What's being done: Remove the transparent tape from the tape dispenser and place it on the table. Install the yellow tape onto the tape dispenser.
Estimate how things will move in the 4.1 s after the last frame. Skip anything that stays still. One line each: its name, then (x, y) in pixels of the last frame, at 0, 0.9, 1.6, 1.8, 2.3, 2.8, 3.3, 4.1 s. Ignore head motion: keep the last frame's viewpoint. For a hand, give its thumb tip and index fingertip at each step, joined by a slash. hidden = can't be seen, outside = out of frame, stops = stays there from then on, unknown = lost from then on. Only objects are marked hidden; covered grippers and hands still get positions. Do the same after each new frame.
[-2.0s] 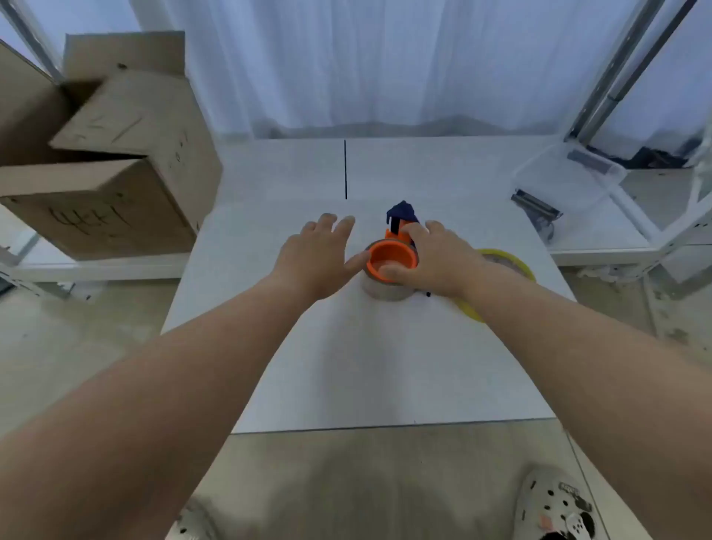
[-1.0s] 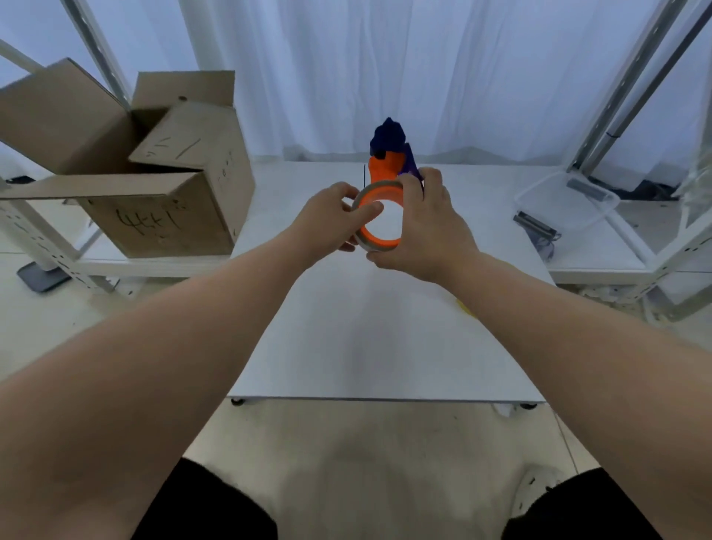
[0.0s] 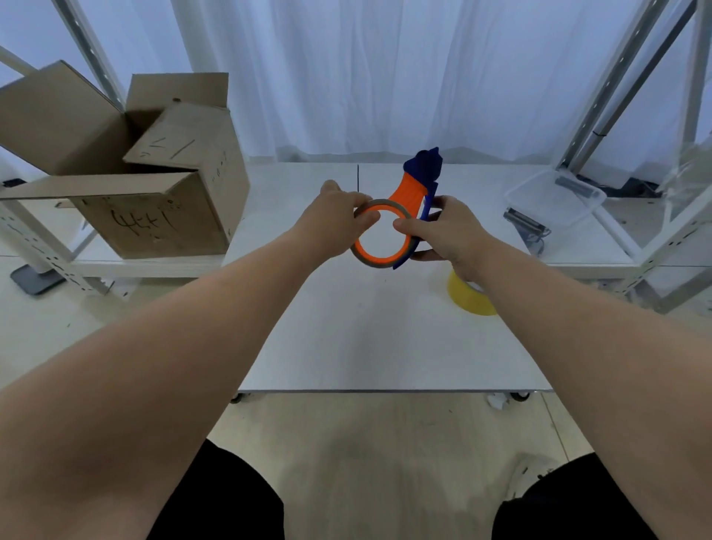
orange and blue tape dispenser: (411, 200) (426, 193) (421, 216) (430, 210) (420, 227) (403, 245) (500, 202) (526, 212)
transparent tape roll: (382, 233) (390, 224) (371, 227) (350, 210) (336, 263) (325, 278) stops
yellow tape roll: (475, 292) (475, 292) (475, 292) (475, 292) (475, 292) (475, 292) (475, 292) (482, 250)
left hand: (379, 206)/(372, 192) (394, 270)/(391, 183) (353, 265)/(369, 190) (344, 249)/(340, 175) (349, 283)/(322, 238) (347, 287)/(307, 259) (427, 247)/(401, 226) (428, 280)/(428, 275)
right hand: (394, 223)/(417, 201) (416, 202)/(424, 203) (398, 213)/(430, 199) (416, 209)/(447, 197) (401, 233)/(423, 229) (389, 253)/(420, 241) (486, 212)/(512, 204) (510, 216)/(539, 208)

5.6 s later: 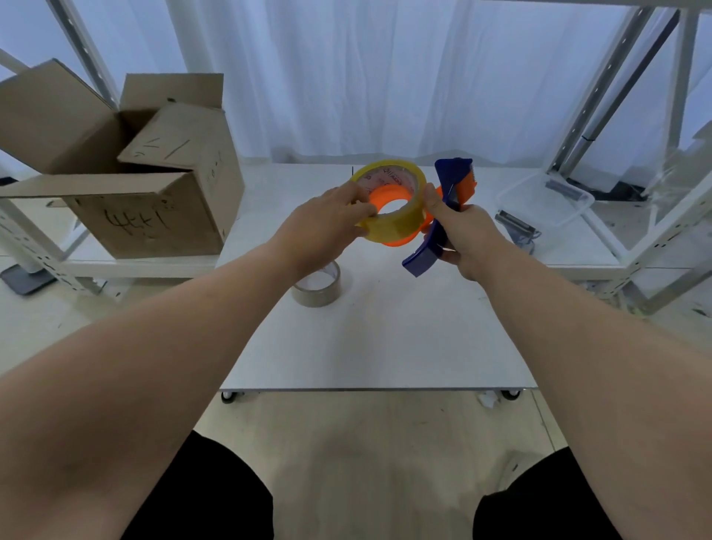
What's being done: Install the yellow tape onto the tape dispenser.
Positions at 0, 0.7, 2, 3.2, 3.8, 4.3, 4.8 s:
orange and blue tape dispenser: (441, 203) (445, 189) (419, 194) (405, 200) (415, 201) (430, 194) (426, 193)
yellow tape roll: (388, 202) (394, 197) (378, 229) (381, 236) (386, 235) (386, 217) (392, 222)
left hand: (363, 226)/(373, 207) (375, 234)/(379, 204) (366, 191)/(359, 199) (389, 198)/(369, 217) (382, 207)/(385, 191) (360, 196)/(363, 180) (377, 206)/(386, 180)
right hand: (427, 186)/(432, 204) (422, 196)/(434, 196) (401, 208)/(418, 173) (386, 222)/(416, 180) (400, 215)/(431, 184) (411, 212)/(440, 180) (403, 215)/(442, 181)

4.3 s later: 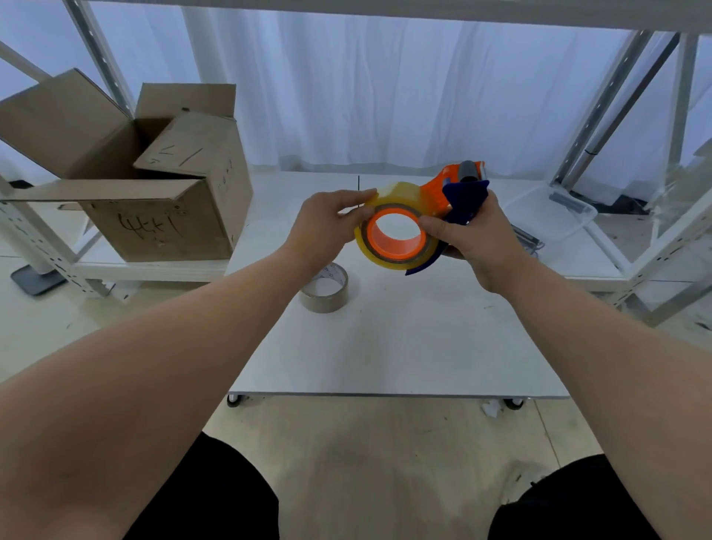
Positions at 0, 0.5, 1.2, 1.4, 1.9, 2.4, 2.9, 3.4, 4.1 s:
orange and blue tape dispenser: (438, 205) (435, 204) (441, 205) (442, 205) (431, 202) (417, 213) (421, 182) (439, 184) (430, 181)
yellow tape roll: (396, 227) (402, 232) (401, 232) (404, 231) (387, 237) (385, 251) (371, 214) (391, 218) (385, 219)
left hand: (371, 206)/(374, 190) (387, 216)/(396, 191) (389, 212)/(372, 201) (384, 198)/(380, 202) (385, 203)/(393, 205) (373, 219)/(380, 225) (368, 158)/(373, 164) (367, 185)/(387, 164) (392, 169)/(392, 188)
right hand: (420, 223)/(448, 192) (412, 225)/(451, 193) (423, 217)/(452, 188) (424, 220)/(454, 191) (415, 223)/(428, 185) (406, 233)/(425, 200) (404, 206)/(416, 172) (427, 198)/(432, 175) (416, 203)/(420, 177)

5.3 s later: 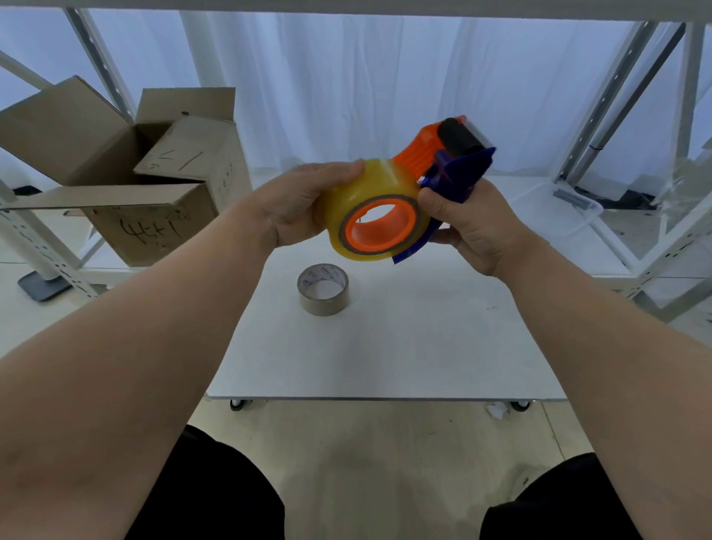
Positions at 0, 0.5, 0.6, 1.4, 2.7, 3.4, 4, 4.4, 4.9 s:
orange and blue tape dispenser: (429, 175) (416, 188) (410, 189) (425, 183) (407, 186) (425, 173) (396, 200) (419, 174) (428, 175)
yellow tape roll: (376, 212) (378, 227) (376, 229) (379, 221) (368, 224) (369, 207) (369, 238) (367, 216) (375, 210)
left hand: (376, 174)/(377, 176) (374, 200)/(370, 200) (380, 195)/(374, 198) (364, 200)/(371, 203) (363, 203)/(364, 212) (357, 180)/(363, 177) (377, 211)/(373, 218) (354, 190)/(364, 182) (359, 177)/(364, 175)
right hand: (414, 194)/(415, 177) (404, 213)/(421, 178) (398, 215)/(420, 180) (413, 205)/(417, 181) (397, 220)/(414, 181) (410, 192)/(412, 178) (386, 227)/(403, 184) (401, 200)/(408, 174) (416, 189)/(421, 173)

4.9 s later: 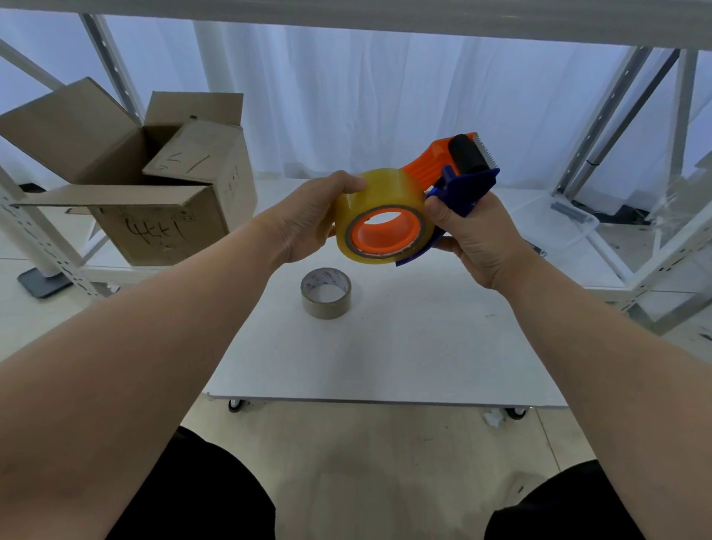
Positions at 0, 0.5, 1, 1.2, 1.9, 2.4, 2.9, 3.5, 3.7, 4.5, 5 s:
orange and blue tape dispenser: (435, 185) (409, 204) (445, 179) (439, 182) (429, 195) (445, 195) (427, 207) (445, 182) (436, 193) (456, 175) (426, 196)
yellow tape roll: (383, 217) (381, 239) (389, 208) (389, 213) (388, 234) (398, 226) (398, 243) (395, 215) (391, 229) (396, 204) (386, 232)
left hand: (369, 184)/(372, 183) (392, 204)/(382, 214) (373, 170)/(379, 176) (374, 176)/(373, 179) (399, 189)/(396, 200) (389, 188)/(389, 195) (417, 210)/(405, 220) (386, 187)/(391, 183) (395, 205)/(393, 206) (393, 186)/(395, 177) (387, 207)/(385, 208)
right hand: (424, 198)/(427, 183) (399, 228)/(419, 191) (432, 198)/(433, 183) (425, 206)/(436, 179) (418, 223)/(428, 188) (433, 219)/(433, 197) (416, 235)/(431, 193) (434, 205)/(433, 185) (421, 222)/(431, 189) (441, 190)/(436, 179) (413, 225)/(428, 187)

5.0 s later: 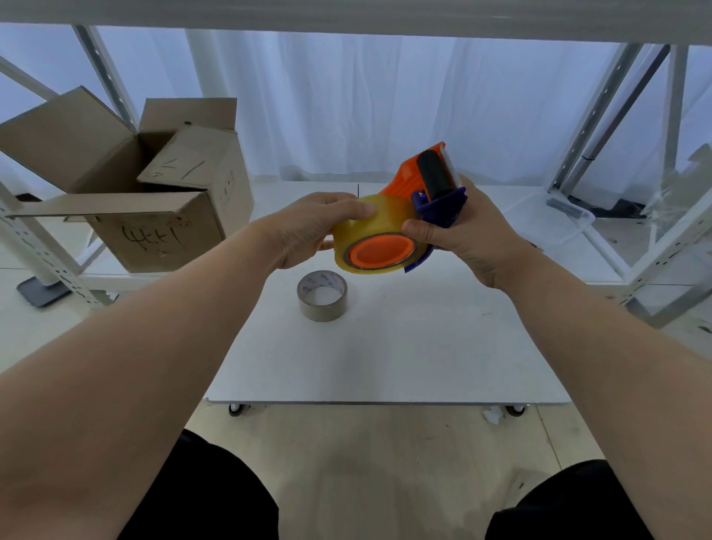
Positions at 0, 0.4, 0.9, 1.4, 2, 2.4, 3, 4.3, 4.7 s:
orange and blue tape dispenser: (416, 198) (418, 194) (438, 172) (410, 198) (430, 179) (419, 188) (426, 180) (436, 182) (434, 174)
yellow tape roll: (378, 235) (380, 231) (380, 202) (377, 235) (391, 211) (383, 217) (388, 218) (386, 206) (396, 212)
left hand: (378, 210)/(377, 211) (390, 202)/(385, 210) (360, 175)/(376, 174) (393, 203)/(385, 214) (397, 208)/(391, 165) (402, 215)/(388, 170) (392, 203)/(397, 168) (380, 192)/(375, 166) (384, 201)/(392, 171)
right hand: (404, 228)/(418, 189) (405, 225)/(420, 187) (428, 191)/(422, 173) (402, 228)/(417, 185) (415, 202)/(435, 165) (398, 190)/(425, 178) (435, 187)/(437, 185) (438, 184)/(432, 191) (450, 185)/(447, 183)

